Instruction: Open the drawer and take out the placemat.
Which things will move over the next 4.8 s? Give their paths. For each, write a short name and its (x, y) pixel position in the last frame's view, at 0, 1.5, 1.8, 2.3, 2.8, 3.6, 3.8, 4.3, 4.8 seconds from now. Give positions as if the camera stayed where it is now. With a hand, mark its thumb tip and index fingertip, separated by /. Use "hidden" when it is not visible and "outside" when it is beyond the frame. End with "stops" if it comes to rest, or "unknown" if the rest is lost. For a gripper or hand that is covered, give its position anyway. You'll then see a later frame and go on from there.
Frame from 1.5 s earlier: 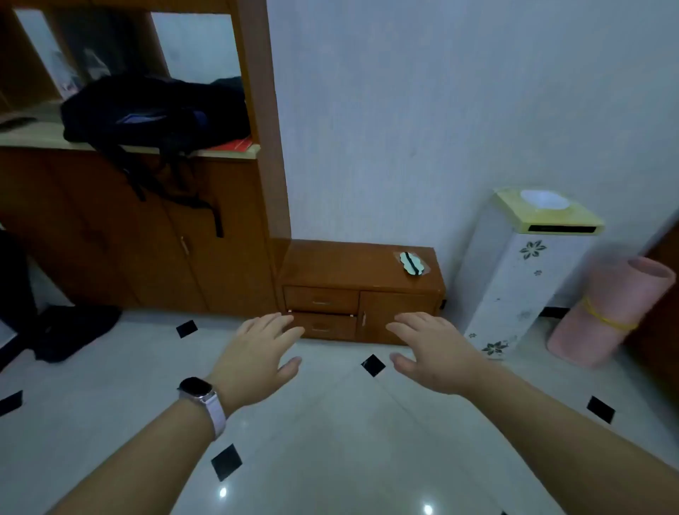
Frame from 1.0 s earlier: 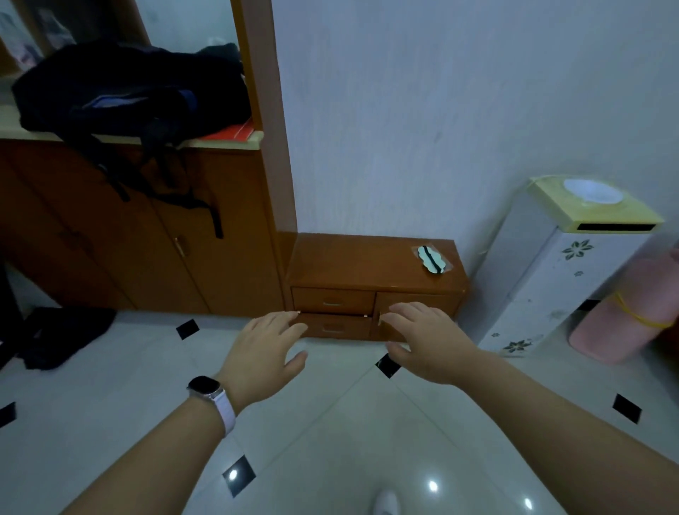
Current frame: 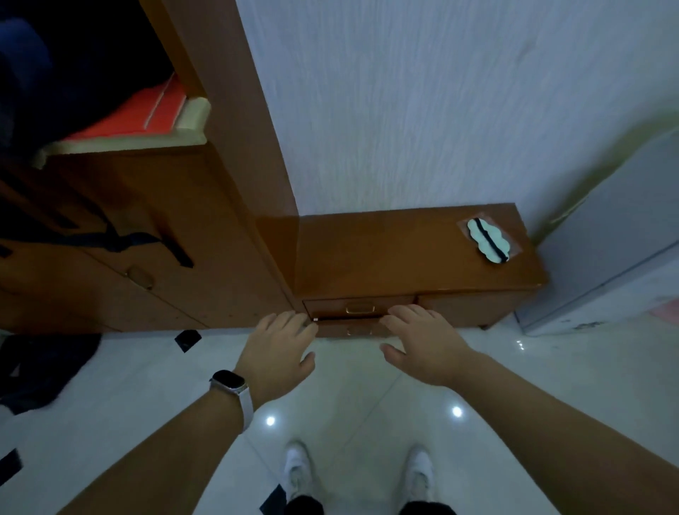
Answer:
wooden drawer with brass handle: (360, 307) (360, 307) (360, 310) (362, 326) (359, 332) (362, 355) (364, 361) stops
left hand: (309, 355)/(307, 338) (335, 319)/(333, 298) (336, 319)/(335, 300) (334, 334)/(334, 316) (333, 340)/(334, 323) (330, 363)/(333, 346) (332, 369)/(335, 352) (336, 371)/(337, 354) (342, 335)/(338, 319)
right hand: (381, 342)/(380, 319) (362, 311)/(364, 312) (363, 314)/(363, 313) (365, 331)/(364, 331) (361, 338)/(363, 338) (362, 362)/(364, 363) (363, 369)/(365, 369) (355, 380)/(355, 381) (366, 333)/(370, 325)

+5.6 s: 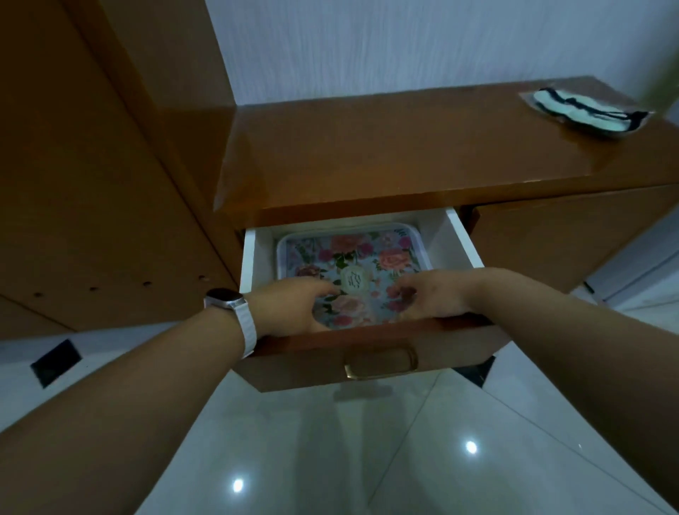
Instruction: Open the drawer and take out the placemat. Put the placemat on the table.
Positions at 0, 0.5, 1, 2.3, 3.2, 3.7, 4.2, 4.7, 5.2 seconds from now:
blue placemat with pink roses: (353, 278) (354, 279) (355, 280) (355, 262) (338, 294) (341, 308) (360, 311) (422, 205) outside
left hand: (341, 329)/(345, 286) (343, 330)/(333, 306) (345, 334)/(334, 314) (269, 236)/(279, 235) (264, 306)/(266, 273) (264, 320)/(260, 277) (267, 327)/(263, 280) (264, 154)/(252, 106) unknown
right hand: (388, 318)/(386, 292) (390, 327)/(391, 305) (400, 327)/(393, 295) (428, 272)/(420, 260) (465, 281)/(448, 263) (421, 298)/(419, 281) (453, 298)/(458, 265) outside unknown

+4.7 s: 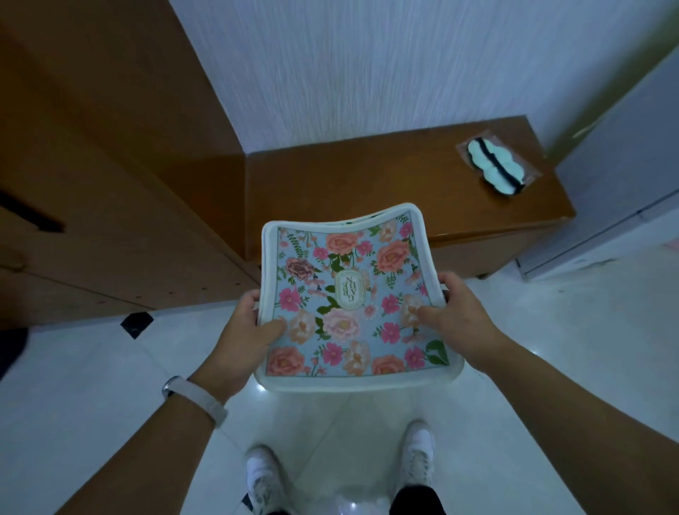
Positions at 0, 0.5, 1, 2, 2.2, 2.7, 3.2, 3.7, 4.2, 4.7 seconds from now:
blue placemat with pink roses: (351, 297) (410, 228) hidden hidden hidden hidden hidden hidden hidden hidden
left hand: (286, 323)/(279, 298) (287, 257)/(272, 212) (636, 476)/outside unknown
right hand: (411, 307)/(421, 283) (552, 278)/(592, 241) unknown

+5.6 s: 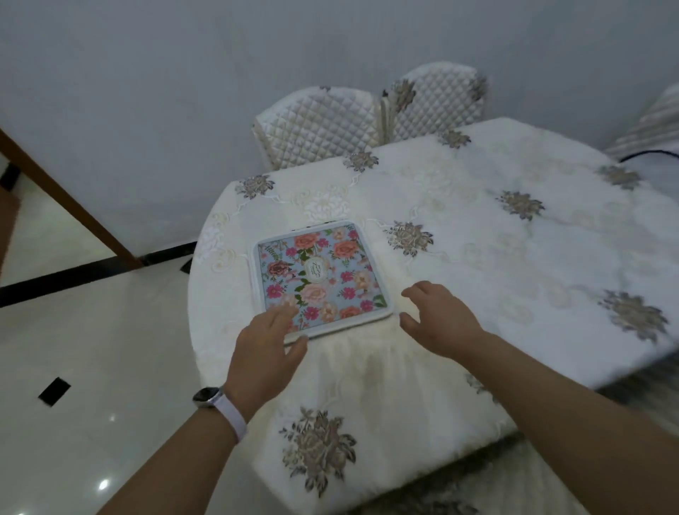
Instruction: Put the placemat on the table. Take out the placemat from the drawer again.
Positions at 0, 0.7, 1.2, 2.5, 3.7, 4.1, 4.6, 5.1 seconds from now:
left hand: (304, 337)/(296, 317) (440, 510)/(437, 446) outside unknown
right hand: (401, 312)/(403, 291) outside unknown

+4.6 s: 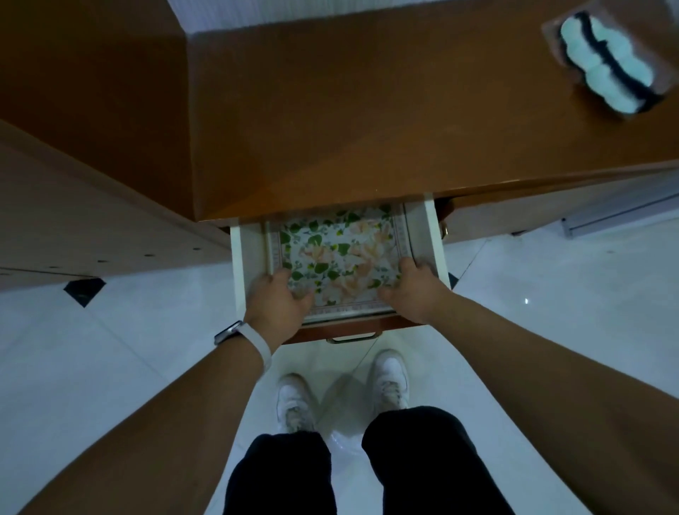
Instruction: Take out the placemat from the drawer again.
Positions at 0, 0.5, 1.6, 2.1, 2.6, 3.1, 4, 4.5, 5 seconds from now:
white placemat with peach lilies and green leaves: (339, 258) (336, 258) (336, 256) (337, 258) (336, 255) (340, 252) (382, 248) hidden hidden
left hand: (315, 292)/(290, 274) (319, 294)/(279, 274) (286, 280)/(286, 261) (294, 288)/(284, 280) (303, 277)/(286, 249) (290, 270)/(281, 240) (253, 322)/(212, 219) unknown
right hand: (378, 288)/(398, 268) (363, 278)/(400, 256) (399, 279)/(387, 254) (394, 271)/(396, 241) (382, 251)/(387, 231) (405, 260)/(408, 226) (574, 297)/(600, 232) unknown

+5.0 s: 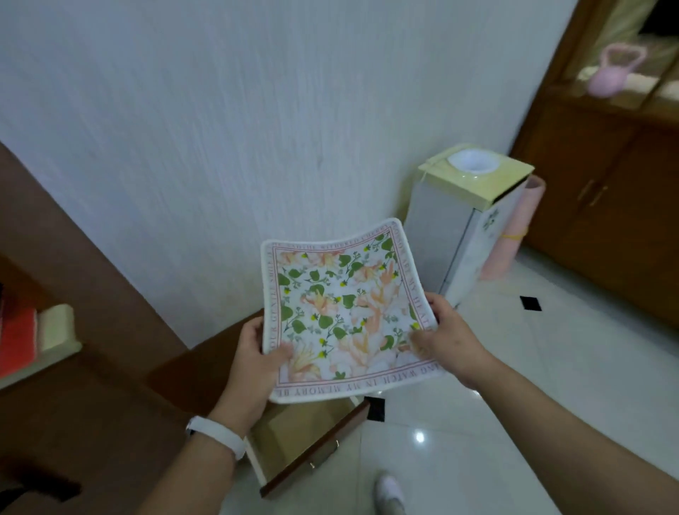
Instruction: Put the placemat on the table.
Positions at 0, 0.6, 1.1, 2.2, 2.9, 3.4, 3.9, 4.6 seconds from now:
white placemat with peach lilies and green leaves: (344, 313) (567, 384) outside hidden hidden hidden hidden hidden
left hand: (291, 347)/(279, 325) (468, 382)/(462, 342) outside unknown
right hand: (412, 340)/(410, 303) (677, 501)/outside unknown

